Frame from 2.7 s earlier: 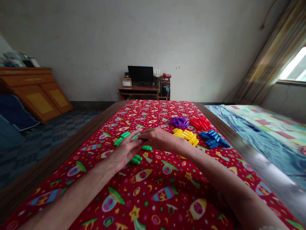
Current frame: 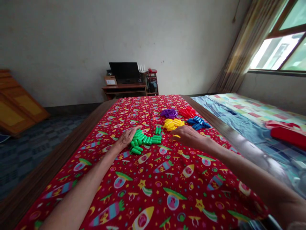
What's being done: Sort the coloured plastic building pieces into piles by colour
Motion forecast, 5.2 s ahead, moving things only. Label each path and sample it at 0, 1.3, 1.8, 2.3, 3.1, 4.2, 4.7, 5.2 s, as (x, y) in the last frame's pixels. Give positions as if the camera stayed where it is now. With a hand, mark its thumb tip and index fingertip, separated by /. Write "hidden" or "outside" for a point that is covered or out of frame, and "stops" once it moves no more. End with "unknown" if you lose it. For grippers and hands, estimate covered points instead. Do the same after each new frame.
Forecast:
green building piece: (158, 130) (158, 130) (158, 130) (158, 130) (190, 132) (185, 134) hidden hidden
green building piece: (156, 139) (156, 139) (156, 139) (156, 139) (156, 139) (146, 141) (179, 139) (185, 140)
right hand: (172, 139)/(172, 138) (176, 137)/(174, 135) (173, 118)/(171, 118) (164, 118)/(164, 121) (189, 133)/(189, 131) (150, 144)/(152, 143) (182, 143)/(177, 142) (138, 158)/(137, 149)

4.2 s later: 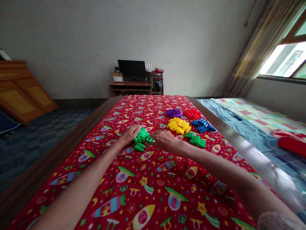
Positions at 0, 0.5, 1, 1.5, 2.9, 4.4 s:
green building piece: (150, 139) (184, 140) (189, 141) (189, 141) hidden hidden
green building piece: (140, 147) (140, 147) (138, 147) (157, 144) hidden hidden
right hand: (154, 142)/(155, 142) (185, 144)/(180, 143) (141, 155)/(141, 146) (160, 149)/(158, 151) unknown

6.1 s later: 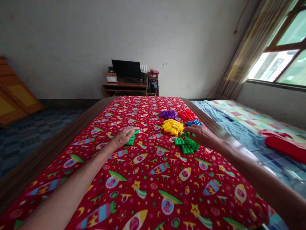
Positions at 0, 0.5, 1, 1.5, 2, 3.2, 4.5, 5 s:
bunch of green building pieces: (131, 137) (131, 137) (131, 137) (131, 137) (132, 138) (142, 144) (152, 143) (182, 143)
left hand: (135, 131)/(139, 131) (135, 131)/(139, 131) (136, 131)/(140, 132) (136, 131)/(140, 132) (136, 132)/(140, 130) (143, 148)/(145, 137) (154, 147)/(156, 139) (180, 148)/(184, 136)
right hand: (189, 135)/(183, 134) (181, 139)/(180, 142) (189, 130)/(190, 132) (192, 137)/(190, 140) (179, 140)/(180, 146) (191, 149)/(188, 149) (179, 149)/(177, 144) (187, 134)/(183, 134)

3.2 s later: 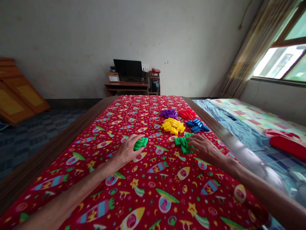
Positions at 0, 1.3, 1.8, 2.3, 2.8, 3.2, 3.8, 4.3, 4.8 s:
bunch of green building pieces: (141, 143) (151, 143) (180, 143) (184, 144) (191, 144) (187, 143) stops
left hand: (142, 147)/(145, 136) (153, 146)/(156, 138) (179, 148)/(183, 135) (175, 147)/(178, 134) (189, 143)/(192, 126) (172, 133)/(176, 125) (128, 136)/(132, 136) stops
right hand: (190, 149)/(188, 149) (179, 148)/(176, 144) (186, 133)/(182, 133) (189, 131)/(186, 132) (195, 127)/(191, 128) (200, 124)/(197, 129) (166, 168)/(169, 173) (166, 167)/(169, 172) (151, 162)/(155, 163)

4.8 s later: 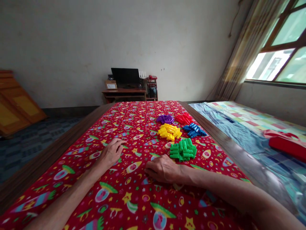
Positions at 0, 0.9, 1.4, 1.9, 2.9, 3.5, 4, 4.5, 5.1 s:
pile of yellow building pieces: (169, 132) (169, 132) (169, 132) (169, 132) (148, 147) (131, 146) (104, 167) stops
pile of blue building pieces: (194, 130) (191, 130) hidden hidden (165, 136) (152, 137) (152, 137) (147, 143) (108, 149)
pile of red building pieces: (184, 119) (184, 119) hidden hidden (144, 135) (123, 139) (122, 136) (115, 133) (115, 133)
pile of purple building pieces: (165, 119) (165, 119) (165, 119) (155, 124) (131, 135) (131, 135) (106, 132) (89, 135) (89, 135)
left hand: (122, 144)/(126, 143) (121, 145)/(126, 143) (121, 145)/(126, 143) (121, 144)/(126, 143) (163, 170)/(170, 157) (155, 159)/(155, 153) (110, 147)/(113, 140) (167, 167)/(173, 160) (104, 153)/(110, 144)
right hand: (146, 172)/(150, 173) (199, 119)/(192, 120) unknown

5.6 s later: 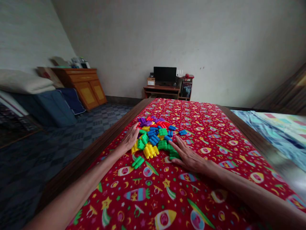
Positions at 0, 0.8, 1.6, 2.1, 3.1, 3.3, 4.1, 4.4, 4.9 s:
pile of red building pieces: (160, 125) (167, 123) (151, 121) hidden hidden hidden hidden hidden hidden
pile of purple building pieces: (148, 120) (160, 116) hidden hidden hidden hidden hidden hidden hidden
left hand: (138, 128)/(139, 124) (158, 121)/(160, 121) (145, 136)/(146, 126) (152, 148)/(150, 130) (157, 114)/(160, 114) (182, 120)/(185, 121) (197, 121)/(199, 122) (177, 128)/(181, 124) (162, 177)/(157, 141)
right hand: (171, 162)/(167, 143) (172, 135)/(171, 128) (157, 130)/(155, 122) (158, 124)/(156, 120) (200, 132)/(197, 132) (202, 132)/(198, 130) (209, 132)/(204, 131) (214, 130)/(211, 132) (214, 130)/(209, 132)

